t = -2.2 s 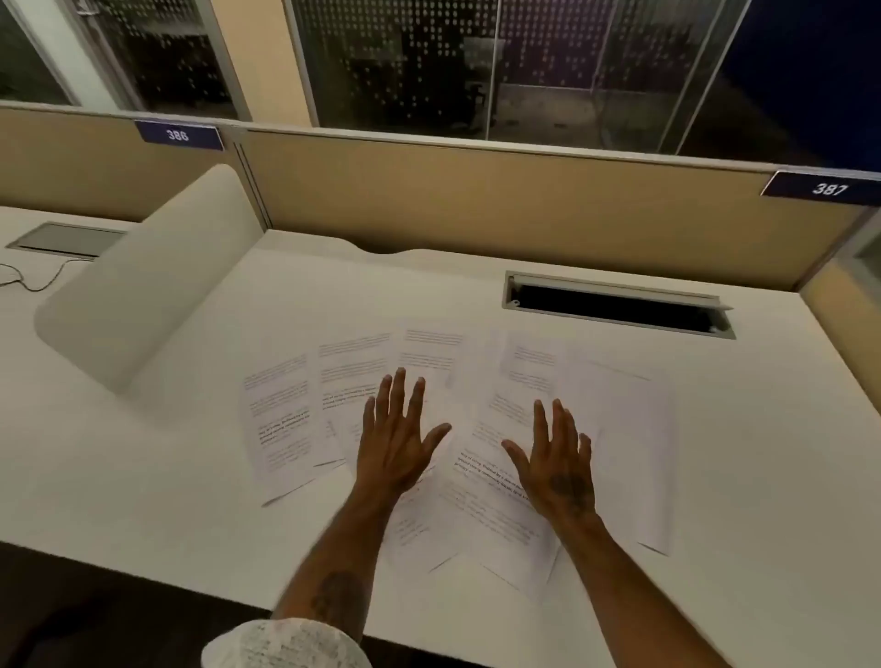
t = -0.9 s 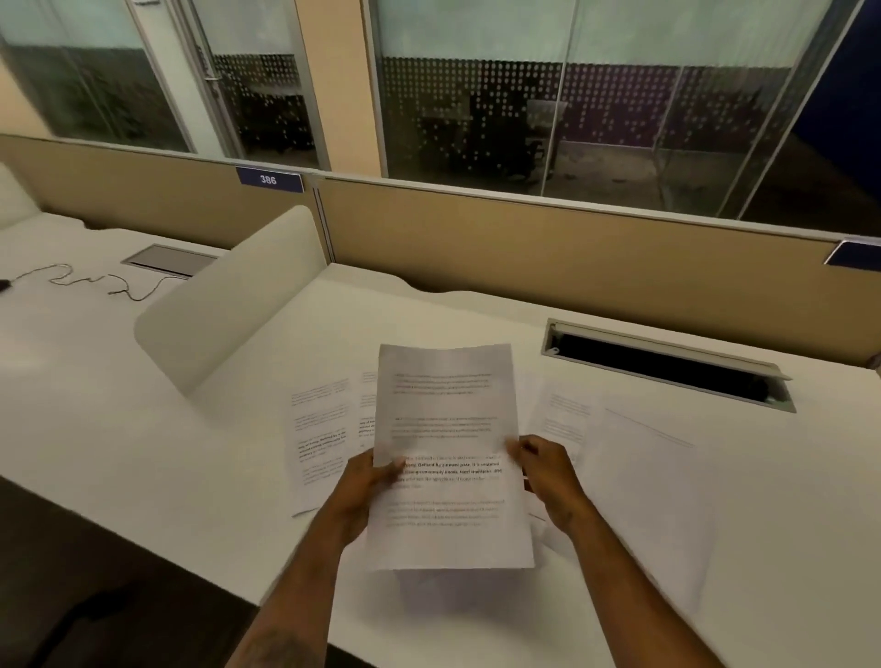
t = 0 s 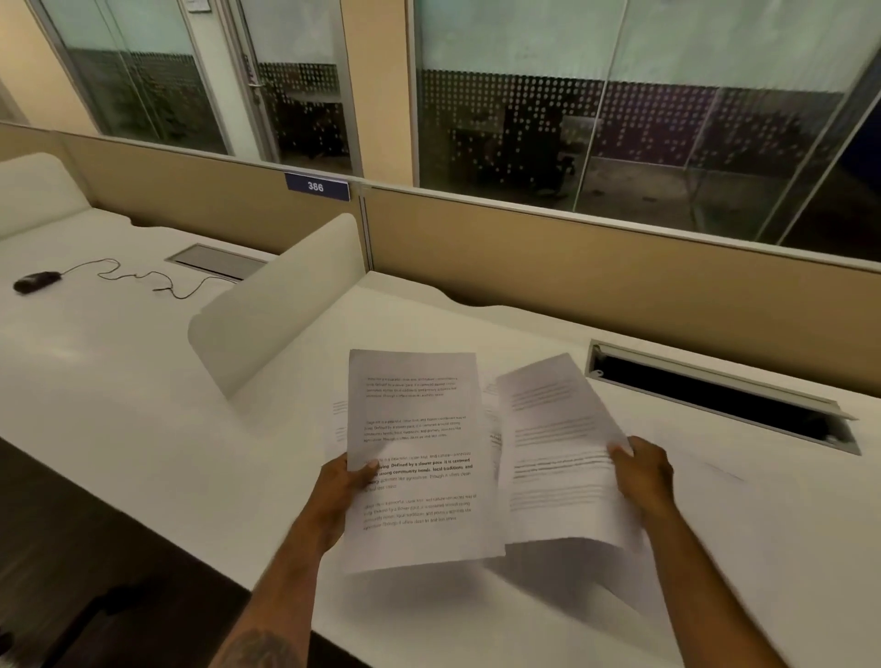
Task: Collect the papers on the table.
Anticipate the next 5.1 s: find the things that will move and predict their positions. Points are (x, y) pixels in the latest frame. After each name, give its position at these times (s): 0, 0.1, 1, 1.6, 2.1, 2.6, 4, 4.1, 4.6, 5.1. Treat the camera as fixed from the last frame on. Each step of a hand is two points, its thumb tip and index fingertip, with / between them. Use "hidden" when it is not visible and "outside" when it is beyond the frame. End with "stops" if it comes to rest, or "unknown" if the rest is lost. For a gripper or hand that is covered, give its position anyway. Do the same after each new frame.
stack of printed papers: (418, 460) (422, 450) (503, 456) (515, 446) (519, 433) (518, 429) (542, 414) (536, 418) (471, 427) (442, 408)
printed paper sheet: (562, 455) (595, 422) hidden hidden hidden hidden hidden hidden hidden hidden
printed paper sheet: (716, 530) (716, 530) (716, 530) (710, 548) (802, 496) (729, 523) hidden hidden hidden hidden
printed paper sheet: hidden hidden hidden hidden (609, 479) (609, 479) (609, 479) (609, 479) (592, 495) (630, 422)
left hand: (381, 467)/(385, 454) (384, 458)/(386, 447) (469, 451)/(468, 433) (479, 437)/(480, 426) (485, 426)/(487, 417) (485, 422)/(485, 412) (482, 388)/(500, 403) (479, 394)/(495, 406) (435, 442)/(433, 425) (409, 423)/(406, 410)
right hand: (614, 446)/(612, 450) (655, 421)/(650, 425) (601, 471)/(606, 479) (743, 634)/(758, 646) (739, 517)/(736, 497) (721, 529)/(735, 549) (581, 438)/(588, 425) (571, 436)/(591, 422) (621, 507)/(660, 500) (666, 431)/(673, 425)

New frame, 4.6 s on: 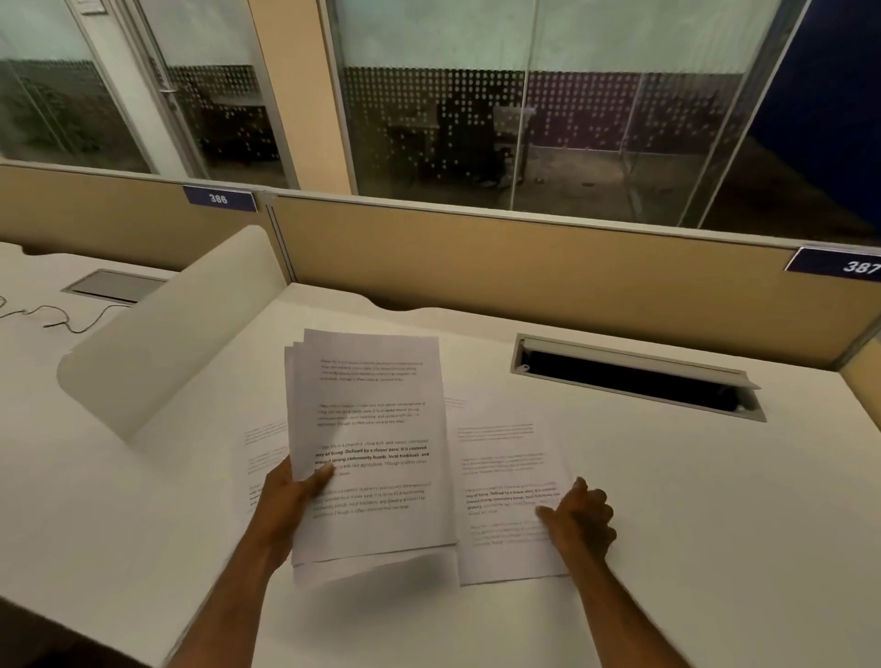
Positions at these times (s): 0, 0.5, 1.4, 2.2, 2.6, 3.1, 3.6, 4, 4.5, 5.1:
stack of printed papers: (372, 449) (342, 432) (339, 425) (311, 414) (286, 424) (283, 427) (268, 424) (254, 424) (258, 412) (309, 417)
printed paper sheet: (512, 499) (530, 424) hidden hidden hidden hidden hidden hidden hidden hidden
printed paper sheet: hidden (420, 489) (420, 489) (462, 340) (497, 481) (493, 485) (422, 418) (395, 440) (356, 370) (265, 410)
left hand: (333, 470)/(333, 451) (304, 453)/(304, 437) (296, 445)/(298, 431) (267, 434)/(270, 422) (241, 443)/(244, 430) (238, 449)/(242, 438) (222, 446)/(226, 436) (208, 447)/(215, 436) (215, 435)/(220, 422) (239, 427)/(257, 420)
right hand: (538, 508)/(577, 494) (562, 430)/(570, 423) (459, 454)/(483, 455) (547, 407)/(557, 408) (443, 535)/(465, 530) (545, 514)/(581, 520) (484, 441)/(494, 441) (451, 465)/(484, 460) (453, 376)/(463, 365) (357, 409)/(370, 395)

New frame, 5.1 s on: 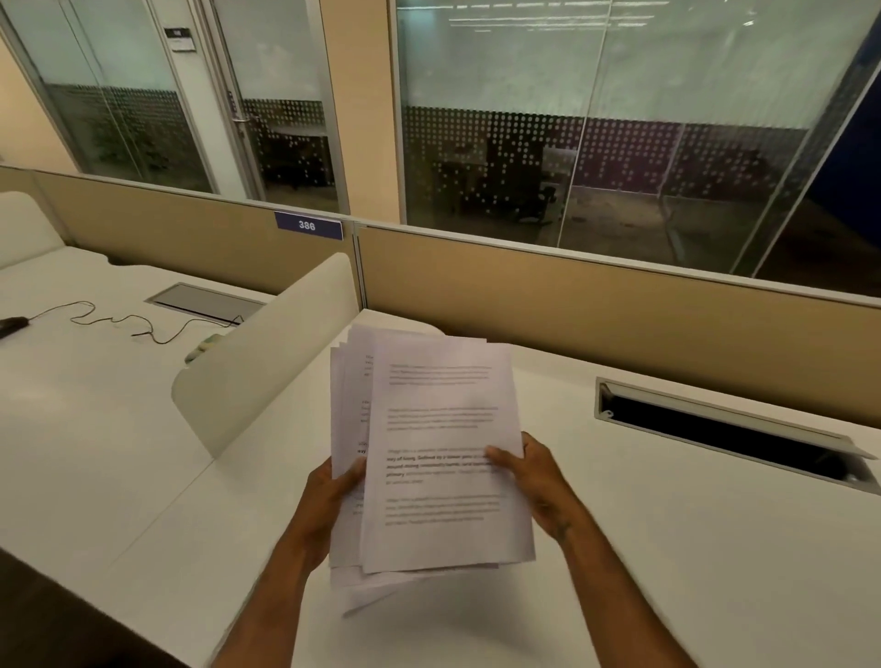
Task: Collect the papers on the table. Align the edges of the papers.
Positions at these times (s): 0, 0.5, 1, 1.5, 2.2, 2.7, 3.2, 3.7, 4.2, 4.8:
stack of printed papers: (429, 455) (364, 479) (276, 482) (255, 469) (284, 460) (400, 449) (574, 481) (633, 474) (638, 505) (635, 510)
printed paper sheet: (472, 496) (472, 496) (451, 490) (409, 485) (420, 485) (528, 428) hidden hidden hidden hidden
printed paper sheet: (369, 595) (369, 595) (369, 595) (369, 595) (403, 509) hidden hidden hidden hidden hidden
left hand: (364, 460)/(373, 452) (325, 496)/(324, 480) (237, 500)/(240, 486) (213, 485)/(220, 473) (241, 473)/(246, 459) (372, 455)/(377, 444) (535, 479)/(529, 471) (581, 478)/(581, 467) (593, 424)/(597, 441) (588, 445)/(594, 453)
right hand: (483, 451)/(488, 436) (480, 459)/(490, 450) (486, 506)/(515, 497) (443, 491)/(453, 494) (451, 485)/(470, 472) (566, 456)/(567, 444) (621, 504)/(650, 482) (687, 490)/(690, 473) (745, 460)/(696, 485) (702, 476)/(685, 476)

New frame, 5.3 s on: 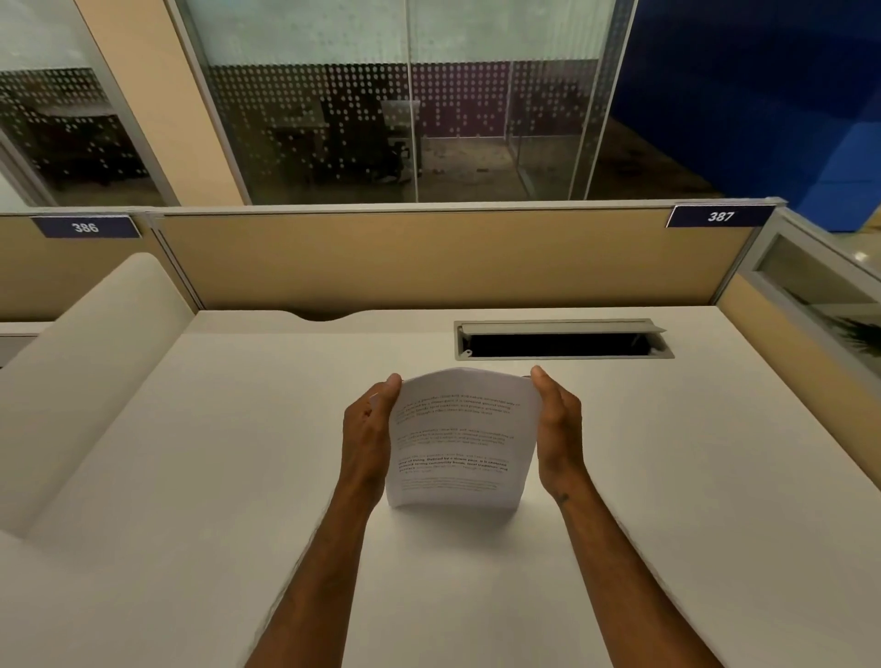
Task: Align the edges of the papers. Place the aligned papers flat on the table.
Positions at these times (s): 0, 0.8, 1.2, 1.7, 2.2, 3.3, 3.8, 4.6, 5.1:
stack of printed papers: (460, 441) (441, 404) (469, 429) (463, 430) (456, 462) (451, 431) (466, 421) (443, 430) (443, 438)
left hand: (393, 381)/(415, 411) (364, 360)/(365, 364) (352, 413)/(367, 400) (371, 413)/(381, 423) (348, 417)/(364, 449) (408, 362)/(409, 364) (433, 360)/(400, 309) (371, 421)/(395, 423) (379, 481)/(392, 476)
right hand: (537, 372)/(515, 408) (534, 449)/(528, 438) (537, 429)/(531, 412) (544, 420)/(540, 406) (560, 419)/(527, 447) (524, 429)/(530, 394) (512, 366)/(493, 370) (502, 409)/(488, 404) (496, 466)/(487, 454)

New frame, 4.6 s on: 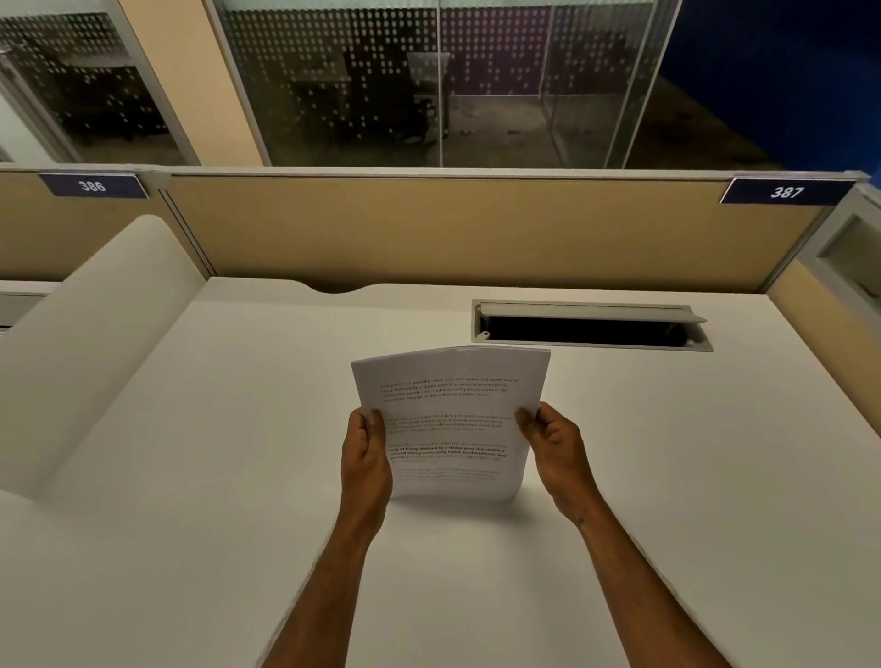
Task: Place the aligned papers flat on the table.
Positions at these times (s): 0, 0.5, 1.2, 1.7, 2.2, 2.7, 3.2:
stack of printed papers: (452, 427) (452, 431) (435, 368) (421, 339) (414, 335) stops
left hand: (375, 412)/(399, 416) (383, 472)/(397, 466) (369, 422)/(380, 436) (365, 367)/(373, 384) (358, 367)/(366, 367) (358, 367)/(364, 364) (359, 367)/(361, 362)
right hand: (518, 408)/(503, 402) (508, 464)/(499, 451) (492, 418)/(480, 426) (467, 371)/(458, 383) (465, 378)/(459, 384) (466, 378)/(464, 380) (470, 375)/(466, 382)

